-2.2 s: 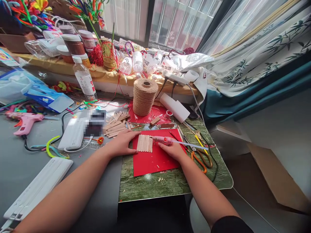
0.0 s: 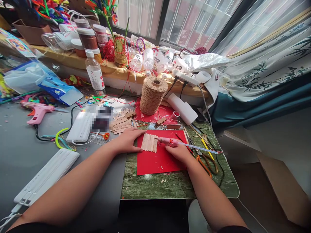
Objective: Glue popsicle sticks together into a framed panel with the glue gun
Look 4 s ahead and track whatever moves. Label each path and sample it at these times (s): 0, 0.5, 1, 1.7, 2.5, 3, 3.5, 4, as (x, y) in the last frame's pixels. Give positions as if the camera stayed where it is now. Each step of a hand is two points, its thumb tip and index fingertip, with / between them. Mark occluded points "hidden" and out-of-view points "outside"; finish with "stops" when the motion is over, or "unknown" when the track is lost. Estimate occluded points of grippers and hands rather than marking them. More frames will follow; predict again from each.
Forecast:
pink hot glue gun with long glue stick: (172, 142) (171, 143) (171, 143) (172, 145) (171, 146) (171, 148) (171, 150) (171, 151)
right hand: (167, 147)/(162, 143) (167, 148)/(163, 147) (168, 149)/(161, 143) (168, 150)/(162, 147) (169, 153)/(163, 151) (168, 155)/(162, 149) (168, 157)/(161, 152) (168, 159)/(162, 156)

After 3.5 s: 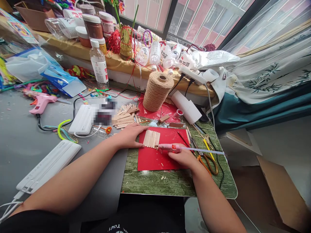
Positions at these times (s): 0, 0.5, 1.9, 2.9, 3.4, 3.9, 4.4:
pink hot glue gun with long glue stick: (173, 148) (173, 149) (167, 131) (160, 133) (163, 133) (160, 132) (160, 132)
right hand: (170, 154)/(163, 149) (170, 157)/(164, 153) (161, 136)/(160, 138) (156, 138)/(152, 134) (159, 139)/(154, 134) (158, 138)/(152, 134) (159, 139)/(151, 134)

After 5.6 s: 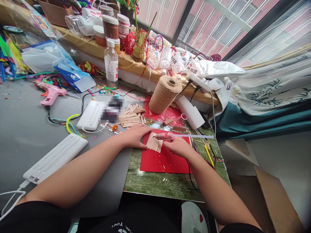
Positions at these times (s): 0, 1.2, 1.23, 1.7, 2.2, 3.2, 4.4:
pink hot glue gun with long glue stick: (166, 137) (169, 140) (169, 140) (169, 141) (169, 143) (171, 146) (173, 148)
right hand: (166, 143)/(157, 137) (169, 146)/(159, 139) (169, 146)/(159, 139) (169, 148)/(160, 141) (170, 149)/(160, 142) (172, 154)/(162, 145) (175, 157)/(164, 149)

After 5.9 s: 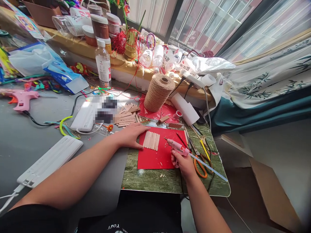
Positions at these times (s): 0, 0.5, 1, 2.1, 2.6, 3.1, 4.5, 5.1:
pink hot glue gun with long glue stick: (179, 148) (170, 150) hidden hidden (161, 155) (163, 153) (164, 150) (164, 147)
right hand: (172, 150)/(171, 152) (165, 153)/(162, 149) unknown

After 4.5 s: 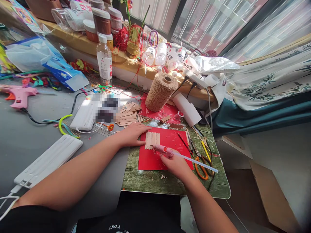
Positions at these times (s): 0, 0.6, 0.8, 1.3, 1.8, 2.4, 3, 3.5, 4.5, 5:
pink hot glue gun with long glue stick: (166, 151) (166, 148) (166, 148) (167, 146) (167, 146) (169, 143) (169, 142) (169, 141) (169, 138) (170, 138)
right hand: (161, 154)/(155, 146) (162, 153)/(156, 144) (162, 152)/(156, 143) (164, 150)/(158, 142) (163, 151)/(157, 142) (166, 148)/(160, 140) (166, 147)/(161, 139) (167, 146)/(161, 139) (167, 143)/(163, 142) (167, 143)/(163, 141)

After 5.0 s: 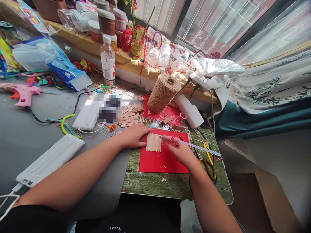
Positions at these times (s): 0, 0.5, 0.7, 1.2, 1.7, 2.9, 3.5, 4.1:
pink hot glue gun with long glue stick: (172, 140) (184, 137) (184, 143) (193, 145) (193, 147) (193, 146) (186, 147) (179, 148)
left hand: (147, 145)/(154, 131) (147, 144)/(154, 131) (147, 144)/(154, 131) (149, 132)/(148, 132) (150, 133)/(149, 131) (152, 155)/(162, 134) (150, 150)/(158, 136) (150, 148)/(159, 137)
right hand: (169, 145)/(165, 143) (177, 142)/(175, 138) (180, 146)/(178, 147) (189, 148)/(186, 145) (189, 150)/(185, 150) (190, 149)/(185, 148) unknown

